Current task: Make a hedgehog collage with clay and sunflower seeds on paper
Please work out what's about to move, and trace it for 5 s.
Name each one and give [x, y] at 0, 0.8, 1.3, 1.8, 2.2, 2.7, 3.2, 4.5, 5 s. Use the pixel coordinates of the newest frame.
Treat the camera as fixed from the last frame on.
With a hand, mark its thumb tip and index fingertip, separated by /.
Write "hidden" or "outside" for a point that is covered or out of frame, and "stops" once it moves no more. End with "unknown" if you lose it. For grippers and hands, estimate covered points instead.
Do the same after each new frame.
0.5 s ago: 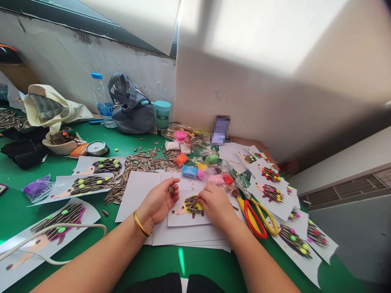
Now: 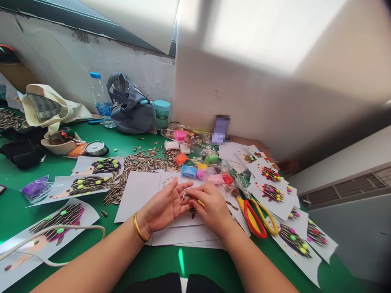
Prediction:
small bunch of sunflower seeds: [184, 195] [170, 189] [170, 189] [186, 198] hidden hidden hidden hidden hidden
left hand: [179, 179]/[193, 183] [171, 178]/[176, 178] [172, 178]/[177, 178] [177, 176]/[195, 183] [181, 179]/[188, 181] [192, 227]/[198, 192] [189, 227]/[197, 193] [163, 159]/[160, 157] [154, 145]/[156, 150]
right hand: [194, 198]/[188, 193] [203, 202]/[200, 204] [200, 201]/[197, 204] [197, 201]/[188, 194] [207, 197]/[200, 195] [205, 204]/[201, 206] [202, 205]/[199, 207] [207, 193]/[204, 196] [207, 193]/[204, 196]

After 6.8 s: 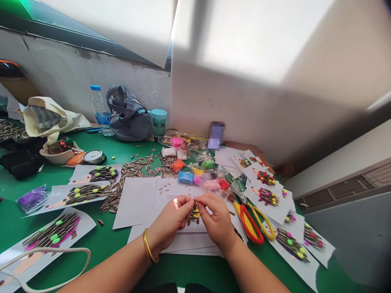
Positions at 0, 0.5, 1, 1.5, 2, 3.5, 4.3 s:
left hand: [196, 199]/[192, 209] [197, 202]/[195, 213] [192, 212]/[192, 213] [194, 211]/[194, 210] [193, 208]/[194, 210] [192, 200]/[189, 211] [180, 182]/[179, 187]
right hand: [198, 206]/[193, 201] [200, 208]/[193, 204] [196, 210]/[189, 205] [196, 208]/[191, 207] [195, 209]/[191, 209] [198, 205]/[194, 203] [201, 200]/[198, 200]

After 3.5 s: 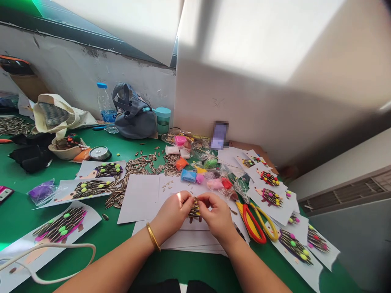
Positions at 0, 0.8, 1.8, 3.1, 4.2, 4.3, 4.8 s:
left hand: [195, 198]/[192, 208] [183, 180]/[182, 185] [180, 198]/[180, 202] [178, 198]/[182, 199] [183, 189]/[183, 195] [184, 187]/[186, 194] [197, 195]/[193, 207]
right hand: [200, 202]/[197, 201] [203, 198]/[201, 198] [208, 198]/[206, 199] [204, 200]/[200, 201] [207, 196]/[200, 192] [205, 198]/[198, 195] [195, 206]/[194, 210]

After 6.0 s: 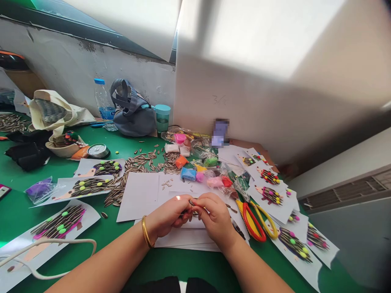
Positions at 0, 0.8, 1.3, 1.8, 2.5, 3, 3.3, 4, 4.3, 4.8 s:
handful of sunflower seeds: [183, 214] hidden hidden hidden hidden hidden hidden [168, 196] [168, 193] hidden
striped sunflower seed: hidden hidden [194, 199] [201, 195] [196, 197] [201, 198] [202, 202] [200, 203] hidden hidden
left hand: [194, 208]/[192, 209] [200, 197]/[197, 208] [195, 199]/[189, 208] [179, 179]/[177, 184] [199, 200]/[195, 205] [193, 191]/[190, 196] [178, 181]/[178, 183] [174, 182]/[175, 180] [173, 182]/[175, 180] [164, 170]/[164, 170]
right hand: [196, 206]/[191, 203] [199, 201]/[190, 200] [199, 201]/[193, 202] [205, 197]/[200, 196] [202, 201]/[194, 196] [206, 198]/[204, 199] [208, 200]/[206, 202] [203, 201]/[201, 204] [204, 200]/[201, 201] [206, 197]/[201, 197]

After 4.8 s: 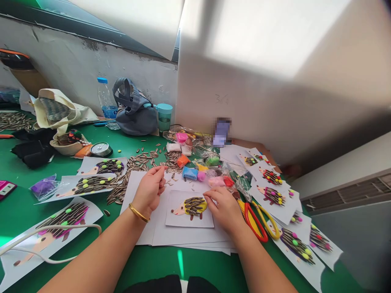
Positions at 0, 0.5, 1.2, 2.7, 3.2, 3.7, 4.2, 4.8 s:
left hand: [166, 168]/[166, 168] [172, 180]/[175, 178] [171, 182]/[168, 185] [199, 202]/[196, 208] [182, 191]/[183, 195] [182, 192]/[182, 199] [182, 192]/[182, 199] [184, 190]/[193, 189]
right hand: [207, 196]/[202, 196] [206, 197]/[201, 198] [205, 198]/[200, 199] [204, 206]/[198, 205] [213, 203]/[212, 206] [208, 204]/[207, 207] [206, 204]/[204, 205] [210, 196]/[205, 198]

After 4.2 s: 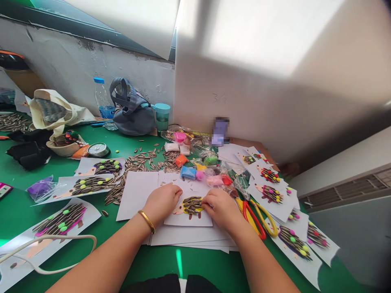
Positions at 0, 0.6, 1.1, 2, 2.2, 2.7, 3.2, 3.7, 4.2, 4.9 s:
left hand: [181, 191]/[181, 198] [182, 190]/[191, 188] [199, 198]/[199, 190] [191, 207]/[191, 208] [192, 205]/[191, 207] [199, 201]/[195, 211] [194, 197]/[191, 204] [198, 200]/[196, 203] [200, 198]/[198, 210] [177, 190]/[180, 186]
right hand: [204, 203]/[202, 205] [208, 195]/[204, 197] [197, 206]/[193, 209] [196, 204]/[193, 205] [196, 203]/[194, 207] [198, 200]/[196, 205] [196, 203]/[194, 208] [194, 205]/[189, 195] [199, 202]/[194, 201] [210, 194]/[207, 194]

